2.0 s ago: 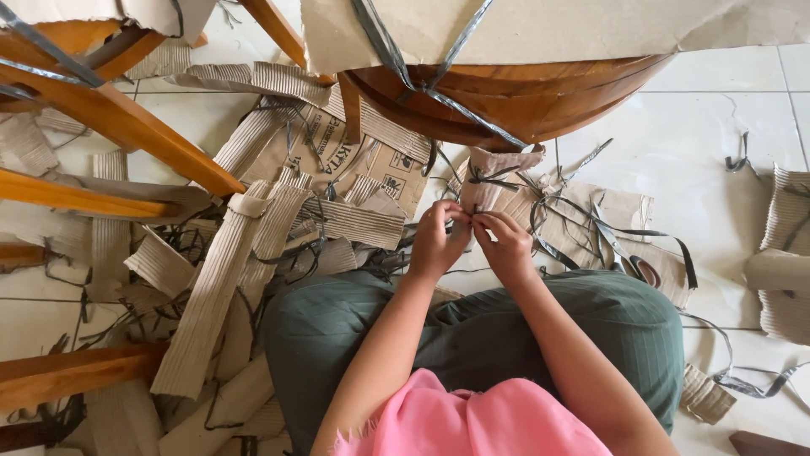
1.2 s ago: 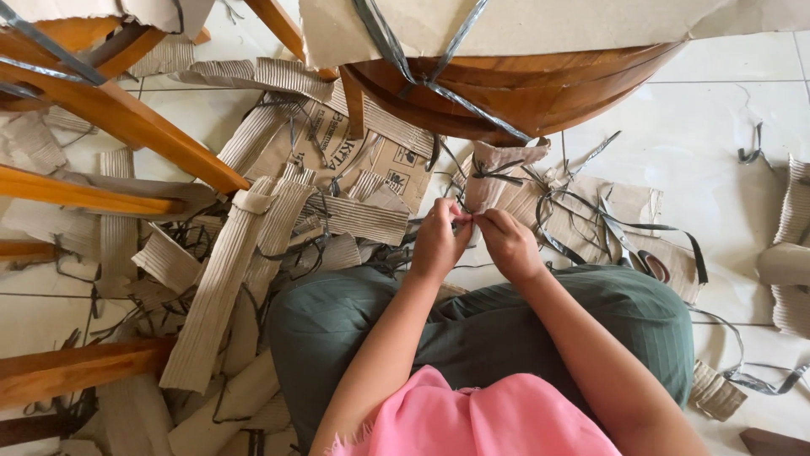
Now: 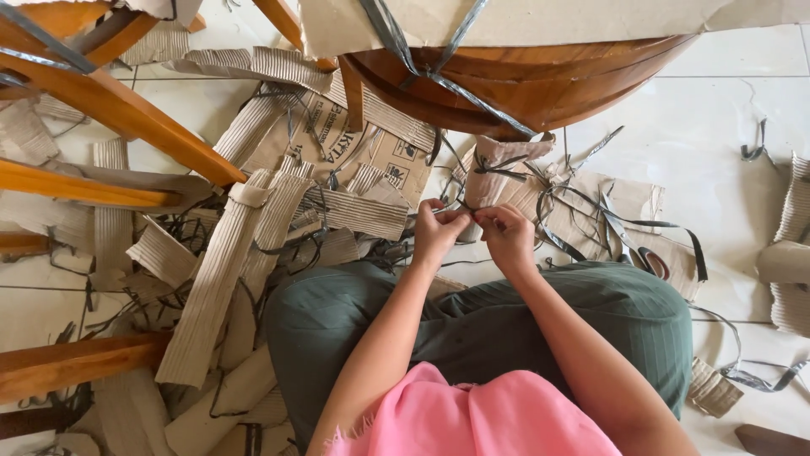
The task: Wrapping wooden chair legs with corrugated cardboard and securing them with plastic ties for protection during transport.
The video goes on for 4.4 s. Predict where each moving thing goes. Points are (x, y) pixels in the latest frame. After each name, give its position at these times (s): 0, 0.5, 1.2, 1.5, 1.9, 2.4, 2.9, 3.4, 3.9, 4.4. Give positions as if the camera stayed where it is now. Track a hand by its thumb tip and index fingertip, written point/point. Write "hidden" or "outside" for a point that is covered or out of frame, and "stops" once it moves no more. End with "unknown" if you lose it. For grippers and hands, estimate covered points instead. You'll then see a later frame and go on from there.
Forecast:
black plastic tie: hidden hidden (408, 244) (409, 227) (453, 244) (494, 218) (490, 244) (467, 237) (460, 212) (457, 241)
left hand: (469, 218)/(446, 206) (466, 217)/(449, 208) (384, 259)/(386, 251) (391, 238)/(398, 231) (438, 226)/(448, 229) (480, 237)/(483, 235) (470, 227)/(457, 243) (448, 238)/(438, 228) (461, 205)/(468, 189) (440, 239)/(438, 237)
right hand: (481, 218)/(476, 216) (493, 211)/(492, 212) (428, 246)/(428, 233) (419, 229)/(424, 228) (475, 232)/(472, 231) (515, 215)/(512, 220) (511, 255)/(516, 260) (559, 218)/(559, 218) (496, 195)/(494, 200) (508, 219)/(505, 220)

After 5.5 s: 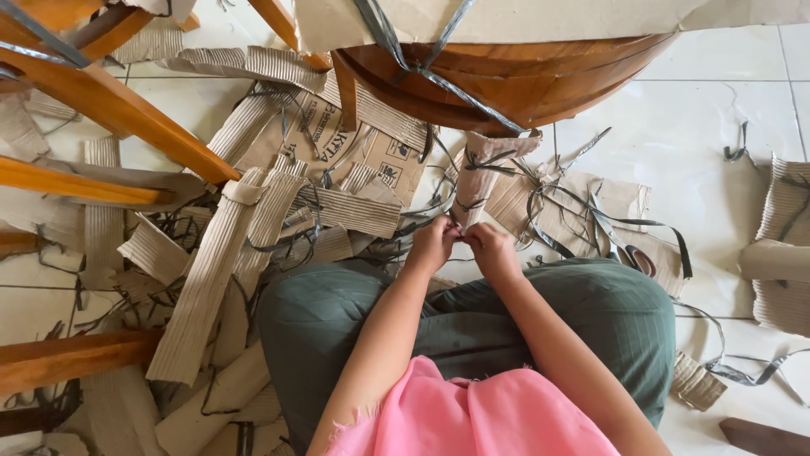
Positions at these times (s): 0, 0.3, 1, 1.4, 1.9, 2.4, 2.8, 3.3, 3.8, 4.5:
left hand: (461, 232)/(452, 229) (456, 233)/(448, 225) (447, 242)/(457, 247) (439, 234)/(445, 233) (468, 241)/(470, 235) (468, 234)/(472, 233) (467, 235)/(464, 242) (458, 230)/(455, 228) (457, 228)/(455, 225) (456, 224)/(449, 219)
right hand: (464, 239)/(465, 238) (463, 241)/(459, 243) (463, 244)/(466, 245) (487, 231)/(489, 232) (477, 239)/(477, 234) (482, 224)/(476, 233) (473, 232)/(474, 227) (476, 236)/(463, 227) (465, 231)/(457, 233) (476, 234)/(470, 228)

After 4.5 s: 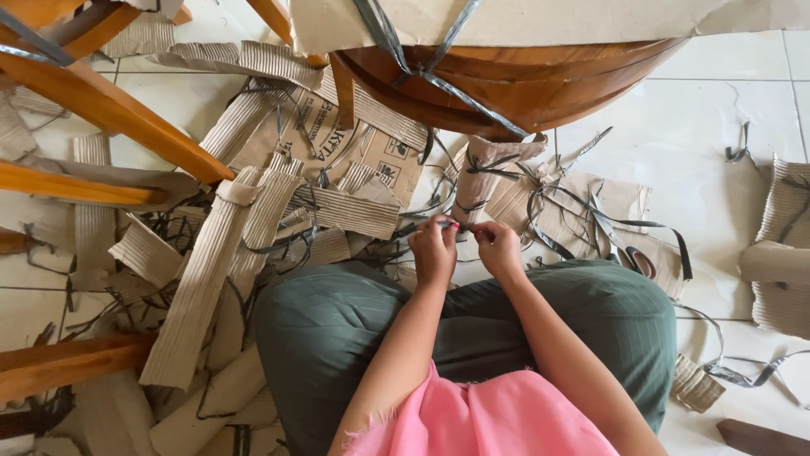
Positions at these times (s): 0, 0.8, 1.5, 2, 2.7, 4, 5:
left hand: (459, 226)/(451, 221) (468, 235)/(465, 231) (462, 233)/(458, 233) (464, 235)/(464, 231) (462, 242)/(447, 224) (457, 239)/(443, 221) (460, 239)/(433, 227)

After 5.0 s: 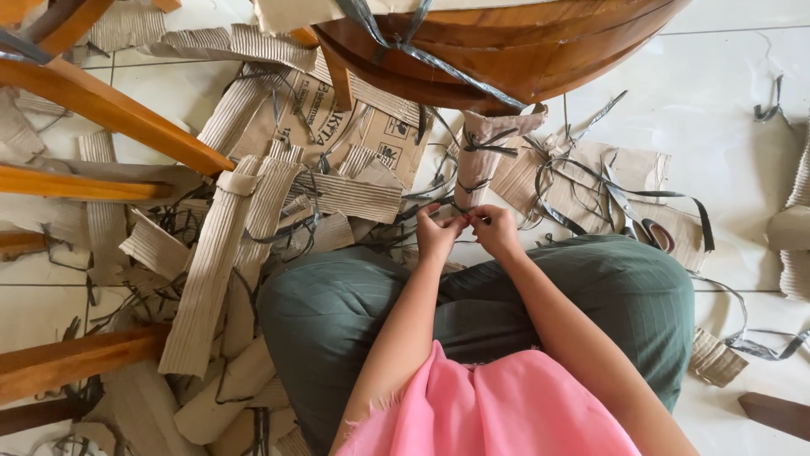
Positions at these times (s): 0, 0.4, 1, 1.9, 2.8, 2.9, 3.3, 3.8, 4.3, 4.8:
wooden chair with cardboard-covered seat: (499, 30) (499, 30) (501, 10) outside outside (579, 5) (580, 10) (563, 0) stops
short corrugated cardboard sheet: (356, 198) (356, 198) (356, 198) (356, 198) (356, 198) (356, 198) (356, 198) (349, 198) (333, 194) (318, 192)
left hand: (467, 219)/(439, 208) (458, 220)/(433, 211) (455, 220)/(446, 199) (446, 157)/(420, 124) (421, 143)/(403, 120) (418, 154)/(399, 131) (425, 164)/(398, 140) (355, 224)/(350, 202) (359, 218)/(368, 188) (359, 210)/(354, 191)
right hand: (473, 220)/(468, 217) (477, 217)/(475, 211) (450, 211)/(477, 182) (555, 175)/(572, 156) (584, 168)/(604, 159) (586, 163)/(608, 156) (595, 139)/(622, 138) (485, 201)/(531, 177) (374, 204)/(374, 203) (378, 227)/(361, 196)

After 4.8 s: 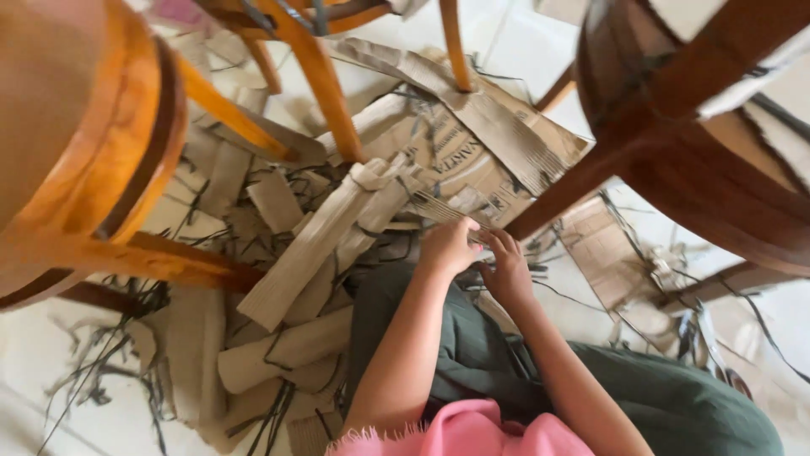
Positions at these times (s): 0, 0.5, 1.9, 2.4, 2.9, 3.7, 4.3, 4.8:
short corrugated cardboard sheet: (453, 218) (437, 224) (449, 235) (460, 227) (502, 205) (552, 239) (573, 217) (576, 217)
long black plastic tie: hidden hidden hidden (480, 262) (521, 270) (630, 288) (571, 258) (568, 253)
left hand: (477, 246)/(474, 229) (390, 196)/(356, 168) (326, 77)/(335, 84) (326, 84)/(333, 83) (457, 170)/(488, 156) (536, 216)/(537, 216) (569, 212)/(570, 208) (580, 225)/(552, 214)
right hand: (480, 267)/(480, 235) (453, 269)/(455, 240) (417, 249)/(425, 219) (478, 289)/(485, 250) (512, 283)/(516, 264) (609, 296)/(598, 275) (546, 244)/(561, 263) (545, 240)/(561, 240)

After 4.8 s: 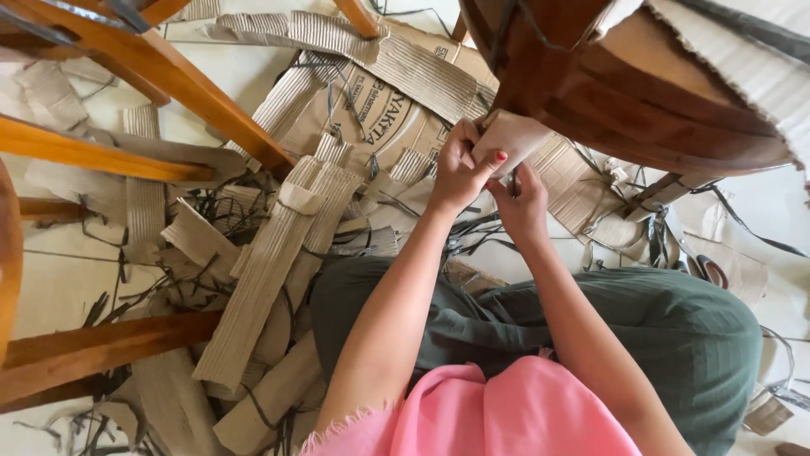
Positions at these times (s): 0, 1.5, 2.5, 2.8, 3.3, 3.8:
long black plastic tie: (513, 186) (590, 181) (536, 193) (621, 222) (584, 118) (578, 174)
left hand: (509, 156)/(479, 151) (505, 140)/(468, 95) (448, 142)/(451, 128) (450, 145)/(454, 133) (444, 106)/(460, 122) (434, 95)/(435, 65)
right hand: (486, 179)/(502, 174) (583, 198)/(574, 175) (631, 237)/(626, 226) (696, 255)/(692, 239) (605, 128)/(592, 126) (564, 146)/(563, 121)

